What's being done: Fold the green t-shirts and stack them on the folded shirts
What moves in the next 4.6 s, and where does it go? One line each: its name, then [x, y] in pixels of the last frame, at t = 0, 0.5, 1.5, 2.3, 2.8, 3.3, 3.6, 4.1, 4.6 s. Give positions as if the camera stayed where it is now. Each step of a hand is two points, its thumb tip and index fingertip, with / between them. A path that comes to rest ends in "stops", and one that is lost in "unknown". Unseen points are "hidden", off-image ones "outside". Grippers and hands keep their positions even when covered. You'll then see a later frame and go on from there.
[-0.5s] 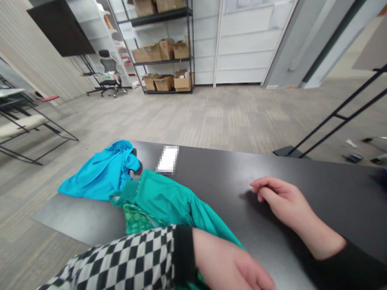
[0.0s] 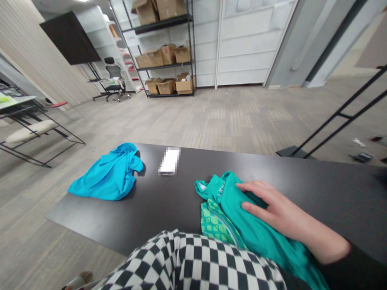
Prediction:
green Suzhou Marathon t-shirt: [254, 230] [260, 205] [257, 236] [258, 235] [259, 236] [258, 235] [259, 247] outside [254, 281]
right hand: [243, 201]/[236, 188] [267, 180]/[265, 183] [263, 185]/[276, 191] [290, 181]/[285, 169] unknown

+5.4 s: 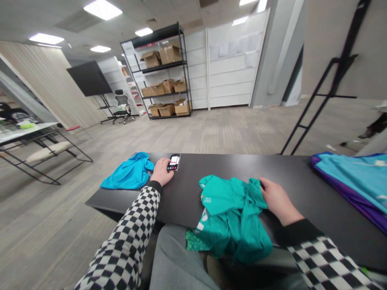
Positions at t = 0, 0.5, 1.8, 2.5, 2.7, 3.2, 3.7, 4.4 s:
green Suzhou Marathon t-shirt: [232, 216] [232, 216] [233, 218] [221, 210] [227, 213] [242, 226] [242, 235] [246, 241]
left hand: [170, 171]/[172, 162] [168, 168]/[171, 160] [207, 185]/[204, 176] [168, 186]/[164, 178] [196, 188]/[196, 176] [247, 224]/[234, 196] [221, 218]/[217, 198] [232, 226]/[226, 204]
right hand: [254, 185]/[254, 189] [254, 185]/[254, 189] [287, 199]/[277, 187] [296, 199]/[285, 187] [299, 199]/[291, 187] [305, 208]/[296, 190] [272, 226]/[272, 206] [270, 220]/[273, 200]

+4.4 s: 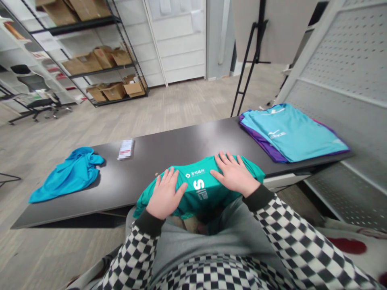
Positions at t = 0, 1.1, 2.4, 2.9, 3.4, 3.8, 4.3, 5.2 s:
green Suzhou Marathon t-shirt: [200, 191] [194, 162] stops
left hand: [184, 185]/[180, 170] [178, 140]/[175, 132] [178, 139]/[172, 130] stops
right hand: [211, 170]/[214, 155] [200, 132]/[205, 124] unknown

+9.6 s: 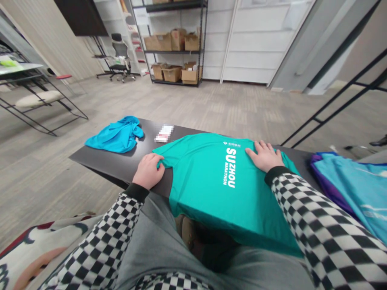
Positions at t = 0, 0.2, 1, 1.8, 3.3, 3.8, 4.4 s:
green Suzhou Marathon t-shirt: [227, 184] [227, 184] [227, 184] [227, 185] [220, 185] [213, 186] [214, 188]
left hand: [160, 164]/[163, 161] [160, 165]/[161, 156] [157, 168]/[161, 156] [165, 163]/[163, 155] [172, 161]/[170, 148] [166, 160]/[164, 147] [215, 151]/[208, 140]
right hand: [247, 148]/[255, 141] [247, 148]/[254, 141] [247, 148]/[255, 141] [247, 148]/[254, 141] [244, 150]/[251, 143] [236, 151]/[244, 144] [234, 152]/[243, 144]

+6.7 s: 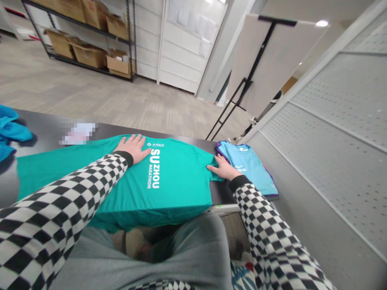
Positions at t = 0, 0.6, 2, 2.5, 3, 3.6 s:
green Suzhou Marathon t-shirt: [152, 184] [149, 183] [152, 184] [138, 185] [129, 183] [142, 185]
left hand: [151, 148]/[145, 137] [150, 148]/[143, 137] [151, 148]/[145, 136] [151, 147]/[145, 137] [145, 142]/[149, 138] [142, 143]/[147, 137]
right hand: [209, 166]/[214, 156] [195, 167]/[202, 156] [220, 152]/[220, 153] [168, 124]/[180, 127] [103, 117]/[110, 121] [169, 146]/[171, 141]

